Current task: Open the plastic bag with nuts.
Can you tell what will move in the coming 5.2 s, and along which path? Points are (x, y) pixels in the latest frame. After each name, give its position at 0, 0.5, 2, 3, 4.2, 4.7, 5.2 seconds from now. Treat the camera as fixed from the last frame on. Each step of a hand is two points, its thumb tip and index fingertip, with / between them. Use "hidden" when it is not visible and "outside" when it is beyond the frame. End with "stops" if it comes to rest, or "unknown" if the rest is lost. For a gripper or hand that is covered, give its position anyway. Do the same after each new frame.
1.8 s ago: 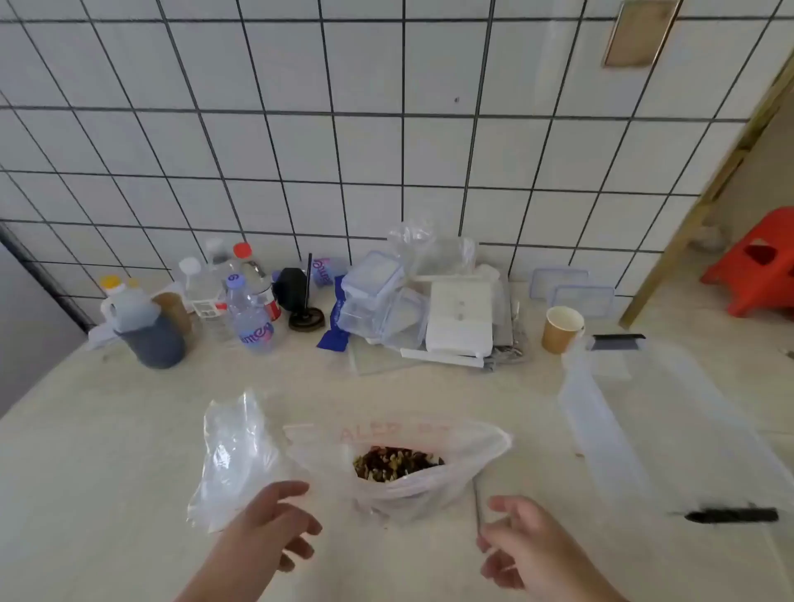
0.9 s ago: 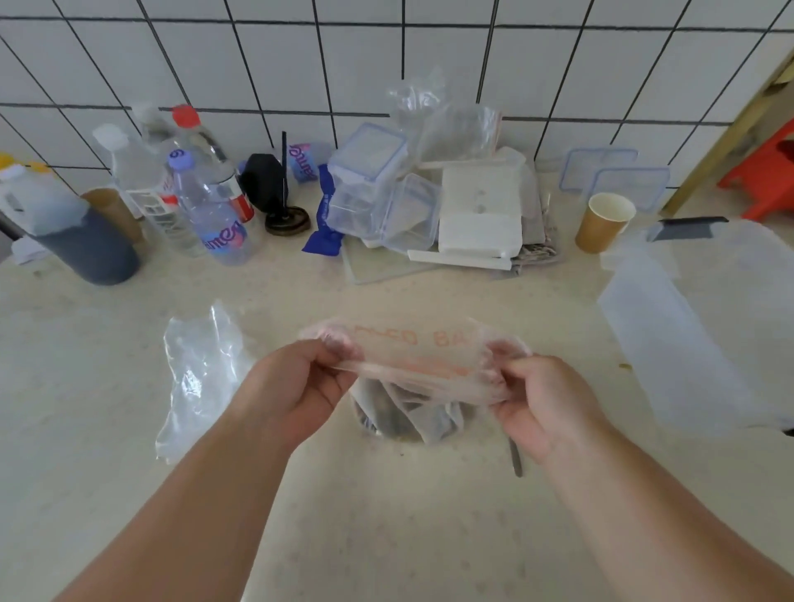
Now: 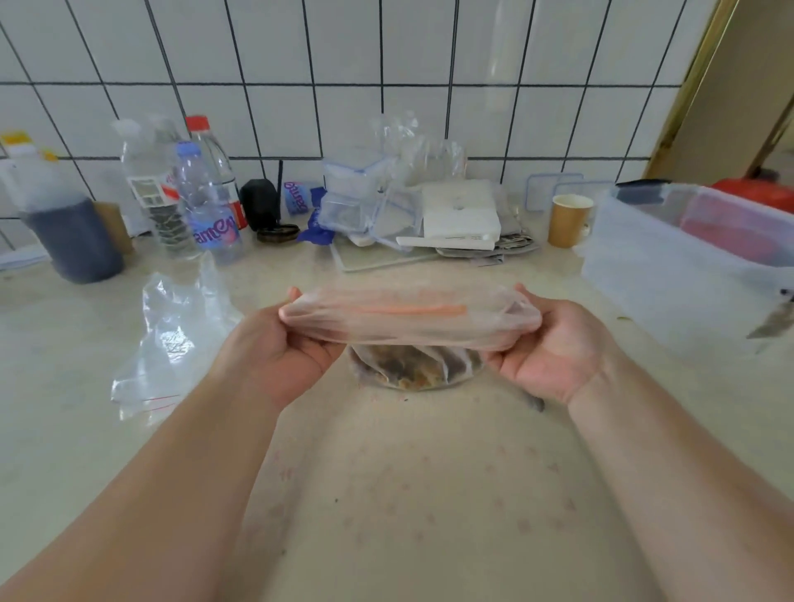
left hand: (304, 291)/(323, 284) (328, 338)/(283, 281) (312, 324)/(324, 325) (335, 334)/(323, 322) (330, 334)/(347, 322) (322, 332)/(335, 326) (324, 331)/(300, 345)
right hand: (508, 292)/(497, 292) (490, 322)/(499, 295) (498, 332)/(490, 320) (468, 330)/(477, 314) (502, 323)/(503, 313) (497, 296)/(496, 308) (498, 320)/(517, 321)

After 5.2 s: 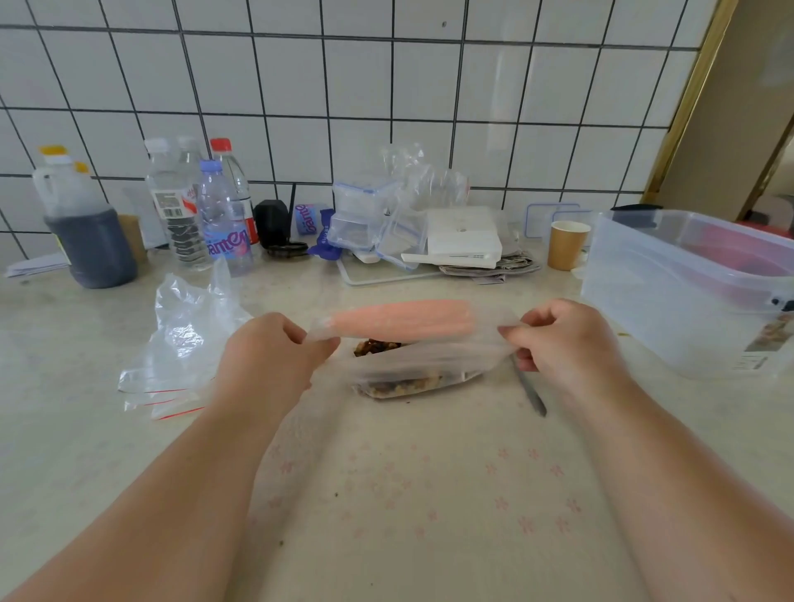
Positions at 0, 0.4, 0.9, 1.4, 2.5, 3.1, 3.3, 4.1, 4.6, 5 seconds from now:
plastic bag of nuts with orange print: (412, 350) (417, 342) (420, 361) (422, 370) (422, 374) (418, 365) (417, 356) (416, 362) (420, 362) (422, 368)
left hand: (331, 331)/(306, 345) (335, 326)/(345, 332) (337, 334)/(357, 336) (357, 336)/(346, 355) (336, 361)/(359, 348) (355, 372)/(356, 370) (348, 382)/(362, 358) (351, 376)/(357, 368) (321, 402)/(346, 380) (361, 351)/(346, 360)
right hand: (500, 326)/(518, 327) (498, 337)/(493, 328) (488, 311)/(483, 329) (466, 342)/(499, 331) (476, 306)/(469, 343) (477, 373)/(473, 352) (489, 366)/(468, 339) (475, 361)/(466, 345) (485, 394)/(477, 364) (491, 335)/(499, 347)

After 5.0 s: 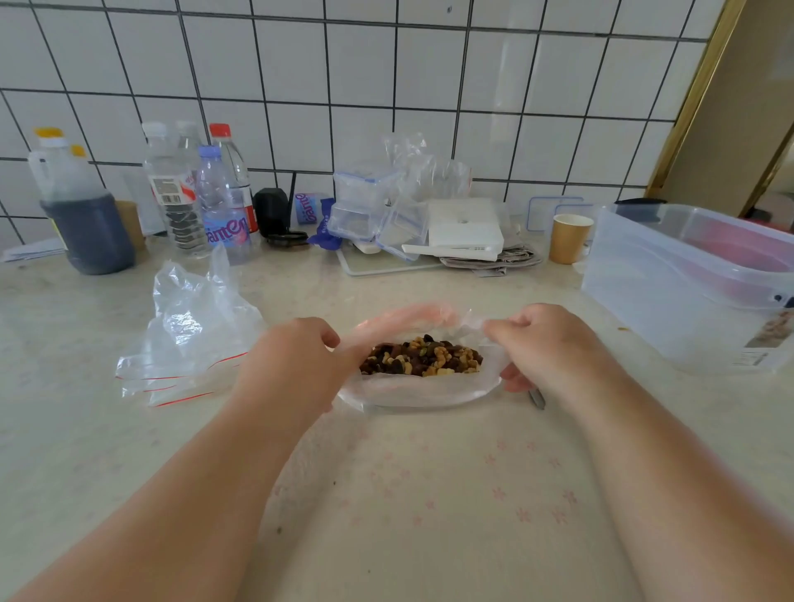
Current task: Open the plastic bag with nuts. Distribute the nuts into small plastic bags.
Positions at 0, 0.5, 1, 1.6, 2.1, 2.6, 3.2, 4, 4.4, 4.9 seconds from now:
plastic bag of nuts with orange print: (422, 359) (418, 361) (418, 369) (419, 370) (414, 342) (403, 342) (413, 364) stops
small clear zip bag: (195, 324) (195, 324) (195, 324) (195, 324) (195, 324) (195, 324) (195, 324) (201, 309) (307, 308) (407, 312)
left hand: (360, 340)/(345, 349) (324, 345)/(328, 367) (348, 323)/(350, 350) (324, 377)/(331, 397) (345, 360)/(361, 361) (318, 333)/(329, 324) (186, 363)/(201, 326) (172, 325)/(176, 322) (228, 312)/(244, 291) (356, 336)/(352, 339)
right hand: (491, 327)/(500, 339) (496, 338)/(504, 363) (463, 319)/(468, 348) (497, 349)/(501, 385) (479, 354)/(474, 337) (445, 334)/(439, 301) (272, 347)/(263, 328) (239, 294)/(260, 307) (390, 312)/(376, 307) (463, 344)/(463, 331)

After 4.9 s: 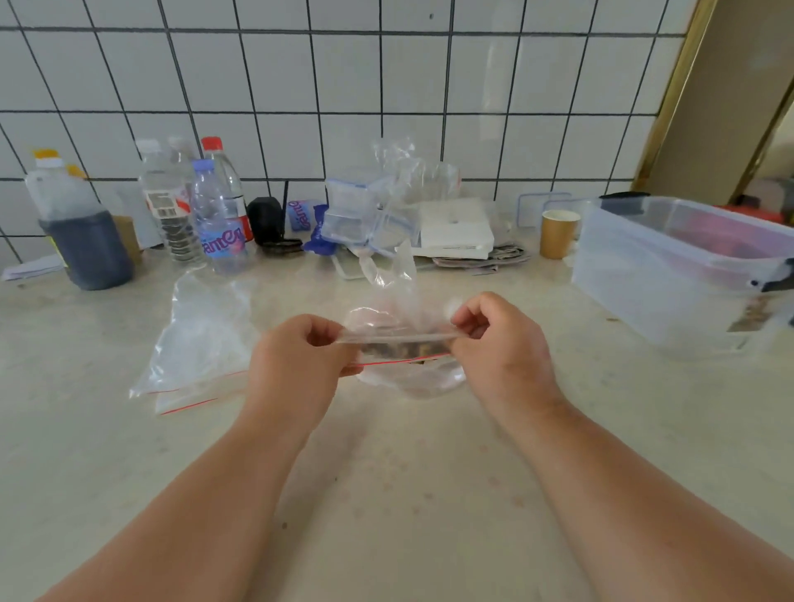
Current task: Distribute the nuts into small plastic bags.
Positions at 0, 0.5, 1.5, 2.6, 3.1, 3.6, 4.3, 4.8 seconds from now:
small clear zip bag: (399, 313) (388, 310) (392, 332) (401, 333) (408, 330) (391, 339) (405, 324) (392, 331)
left hand: (351, 338)/(348, 341) (349, 336)/(350, 315) (345, 335)/(345, 329) (377, 338)/(368, 357) (358, 330)/(374, 323) (340, 333)/(342, 331) (359, 333)/(355, 342) (342, 327)/(356, 319)
right hand: (455, 341)/(454, 328) (450, 325)/(434, 308) (435, 334)/(428, 323) (425, 342)/(442, 350) (454, 335)/(468, 335) (441, 335)/(439, 333) (459, 310)/(463, 323) (444, 338)/(441, 335)

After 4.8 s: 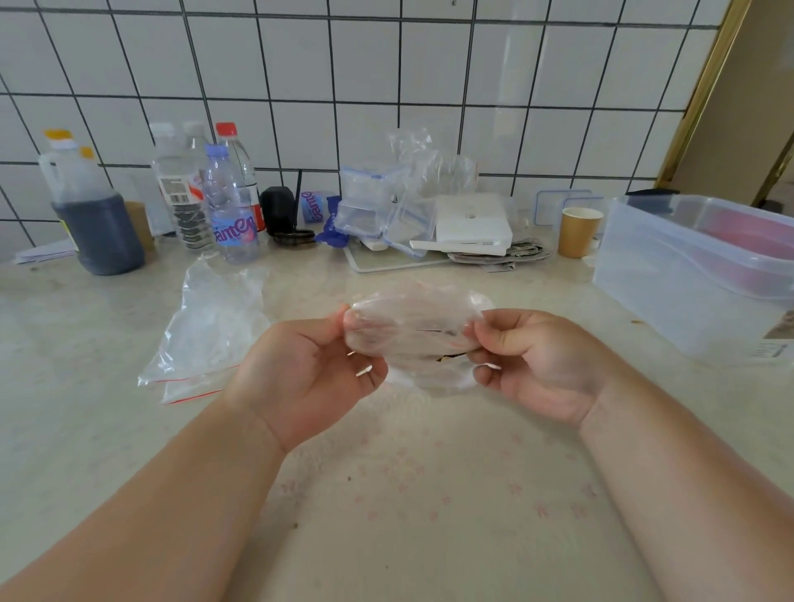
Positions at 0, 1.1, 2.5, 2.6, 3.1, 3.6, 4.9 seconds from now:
small clear zip bag: (412, 325) (417, 369) (418, 423) (418, 419) (408, 408) stops
metal spoon: hidden hidden (521, 333) (521, 333) (521, 333) (540, 372) (464, 318)
left hand: (360, 320)/(375, 311) (363, 363)/(387, 345) (397, 376)/(376, 388) (383, 383)/(364, 401) (384, 357)/(365, 366) (383, 337)/(366, 362) (362, 359)/(352, 383)
right hand: (466, 334)/(463, 331) (457, 357)/(450, 324) (420, 378)/(422, 350) (419, 369)/(429, 351) (431, 397)/(436, 384) (515, 325)/(518, 336) (492, 331)/(478, 325)

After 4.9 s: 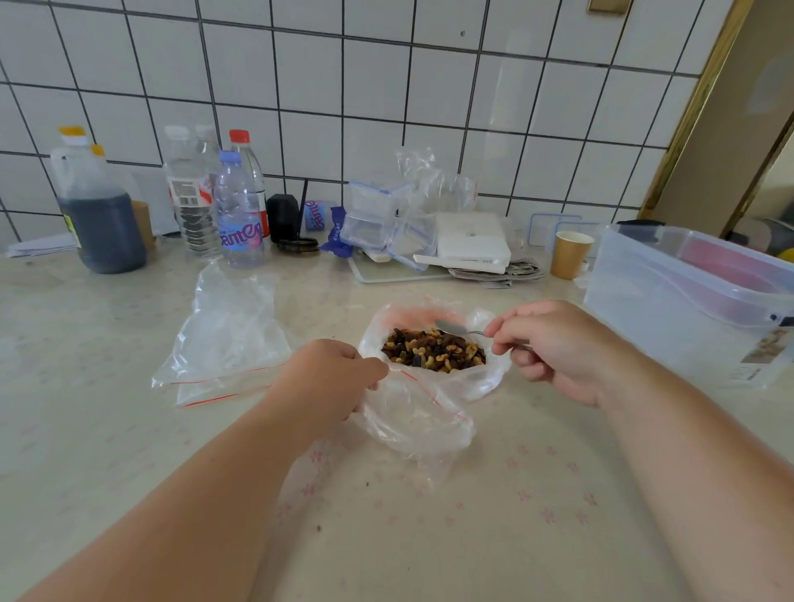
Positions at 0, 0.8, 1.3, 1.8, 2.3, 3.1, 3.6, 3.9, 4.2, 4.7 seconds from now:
metal spoon: (478, 333) (507, 318) (515, 328) (510, 330) (508, 340) (480, 337) (458, 382) (512, 320) (517, 317) (513, 333)
spoonful of mixed nuts: hidden hidden hidden hidden hidden (429, 348) (407, 421) stops
left hand: (376, 369)/(368, 391) (385, 361)/(381, 389) stops
right hand: (500, 346)/(487, 340) (520, 305)/(505, 310) (526, 308)/(509, 318) (521, 318)/(503, 326) (516, 334)/(505, 338) (504, 317)/(489, 327) (467, 363)/(455, 374) (538, 297)/(518, 307) (533, 299)/(517, 308) (527, 310)/(509, 324)

